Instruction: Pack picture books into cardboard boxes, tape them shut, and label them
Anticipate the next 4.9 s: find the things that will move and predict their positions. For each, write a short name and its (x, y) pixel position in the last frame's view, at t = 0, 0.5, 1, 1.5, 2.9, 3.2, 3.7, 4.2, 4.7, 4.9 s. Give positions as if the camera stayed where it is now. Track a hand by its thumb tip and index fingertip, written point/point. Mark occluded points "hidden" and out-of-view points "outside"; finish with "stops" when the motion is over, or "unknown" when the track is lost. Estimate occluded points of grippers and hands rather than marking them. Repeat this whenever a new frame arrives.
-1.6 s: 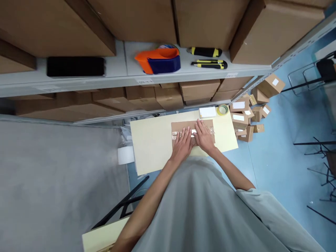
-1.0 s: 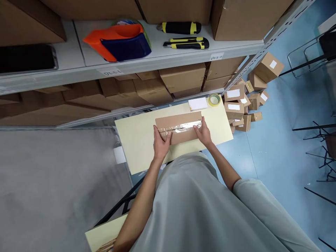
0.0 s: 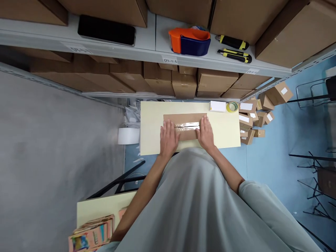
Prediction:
taped cardboard box: (185, 127) (186, 128) (185, 127) (185, 128) (185, 126) (185, 126) (186, 127) (186, 127) (190, 132) (189, 131)
left hand: (179, 133)/(173, 121) (181, 141)/(179, 129) (185, 136)/(183, 124) (189, 139)/(189, 128) (178, 138)/(175, 126) (183, 140)/(180, 127) (186, 138)/(182, 125) (175, 142)/(163, 129) (172, 123)/(170, 122) (174, 123)/(170, 119)
right hand: (196, 128)/(201, 117) (201, 135)/(200, 125) (193, 133)/(191, 123) (191, 137)/(188, 127) (197, 135)/(196, 124) (190, 139)/(187, 128) (189, 136)/(187, 124) (203, 137)/(210, 123) (205, 121)/(207, 126) (205, 121)/(207, 121)

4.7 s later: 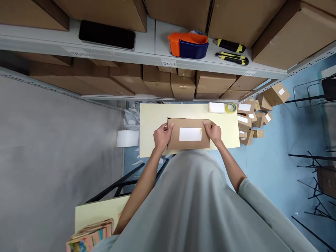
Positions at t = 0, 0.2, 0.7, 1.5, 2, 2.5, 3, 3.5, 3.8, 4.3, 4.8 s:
taped cardboard box: (189, 134) (188, 132) (188, 132) (189, 128) (187, 128) (189, 126) (190, 128) stops
left hand: (172, 124)/(169, 124) (174, 125)/(169, 121) (190, 143)/(188, 131) (174, 141)/(171, 139) (170, 124)/(171, 127) (172, 128)/(173, 132) (175, 143)/(175, 142) (196, 113)/(195, 110) (211, 110)/(212, 107) (212, 111)/(212, 111) (212, 111)/(212, 111)
right hand: (204, 122)/(207, 127) (204, 123)/(206, 122) (192, 140)/(191, 130) (206, 139)/(205, 135) (205, 124)/(206, 129) (212, 127)/(210, 120) (213, 139)/(211, 132) (220, 121)/(217, 118) (222, 112)/(220, 111) stops

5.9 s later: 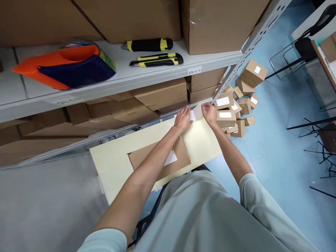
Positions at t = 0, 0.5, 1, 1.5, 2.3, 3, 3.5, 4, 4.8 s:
white shipping label: (196, 113) (198, 116) (199, 117) (205, 120) (181, 156) (164, 173) (161, 172) (159, 178) (144, 190)
left hand: (191, 121)/(189, 108) (189, 121)/(192, 112) (189, 120)/(192, 113) (190, 120)/(192, 112) (167, 161)/(172, 157) (144, 197)/(148, 191) (146, 202)/(147, 193) (160, 192)/(160, 185) (120, 202)/(126, 192)
right hand: (202, 104)/(202, 106) (205, 114)/(204, 116) (209, 117)/(208, 119) (215, 122)/(214, 124) (193, 170)/(192, 165) (181, 172)/(182, 165) (178, 168)/(179, 162) (162, 189)/(163, 187) (157, 190)/(160, 191)

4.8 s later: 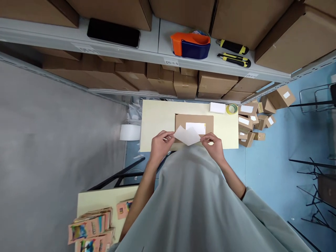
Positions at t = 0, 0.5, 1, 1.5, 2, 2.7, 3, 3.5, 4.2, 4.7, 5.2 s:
taped cardboard box: (194, 129) (194, 129) (194, 129) (194, 129) (194, 129) (194, 129) (194, 129) (194, 129) (188, 127) stops
white shipping label: (193, 136) (176, 132) (175, 129) (181, 119) (191, 124) (194, 128) (186, 136) (193, 129) (202, 116) (201, 135) (195, 132)
label backing paper: (181, 134) (120, 121) (90, 115) hidden hidden hidden hidden hidden hidden hidden hidden
left hand: (173, 137)/(175, 135) (117, 124)/(118, 122) (119, 105)/(116, 104) (171, 120)/(177, 125) (187, 128)/(182, 131) (190, 131)/(187, 133) (189, 136)/(189, 133) (188, 134)/(188, 133) (183, 138)/(182, 136) (180, 126)/(179, 123) (188, 134)/(187, 136)
right hand: (202, 139)/(201, 141) (186, 138)/(186, 140) (183, 132)/(184, 135) (189, 137)/(187, 135) (201, 131)/(201, 130) (202, 131)/(201, 135) (190, 145)/(190, 147) (202, 128)/(201, 130) (208, 117)/(208, 118) (207, 135)/(208, 137) (201, 134)/(202, 136)

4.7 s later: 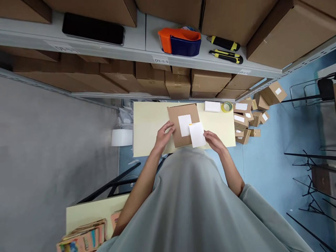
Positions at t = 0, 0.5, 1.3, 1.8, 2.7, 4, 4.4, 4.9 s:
white shipping label: (197, 134) (190, 132) (186, 135) (187, 134) (185, 133) (186, 127) stops
left hand: (175, 127)/(174, 124) (183, 135)/(183, 136) (181, 136)/(179, 137) (180, 135)/(178, 137) (180, 136)/(178, 138) (179, 126)/(179, 129) (179, 126)/(180, 129) (179, 127)/(177, 125)
right hand: (203, 134)/(205, 136) (197, 133)/(198, 136) (191, 137)/(191, 139) (196, 133)/(194, 135) (194, 134)/(194, 136) (193, 127)/(192, 128) stops

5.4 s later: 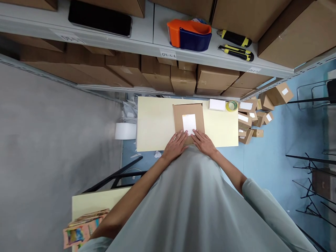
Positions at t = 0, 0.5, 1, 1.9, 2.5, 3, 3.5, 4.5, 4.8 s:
taped cardboard box: (189, 124) (189, 124) (189, 124) (189, 124) (189, 124) (190, 123) (190, 125) (192, 126) (202, 126)
left hand: (188, 145)/(190, 133) (187, 126)/(187, 116) (187, 140)/(187, 129) (187, 137)/(187, 126) (182, 141)/(187, 134) (183, 142)/(177, 131) (177, 121)/(175, 122) (184, 133)/(183, 120) (181, 126)/(178, 125)
right hand: (194, 142)/(190, 135) (191, 126)/(190, 116) (193, 138)/(191, 131) (189, 126)/(189, 116) (196, 139)/(193, 131) (200, 139)/(205, 126) (202, 119)/(202, 122) (196, 132)/(199, 120) (219, 131)/(219, 121)

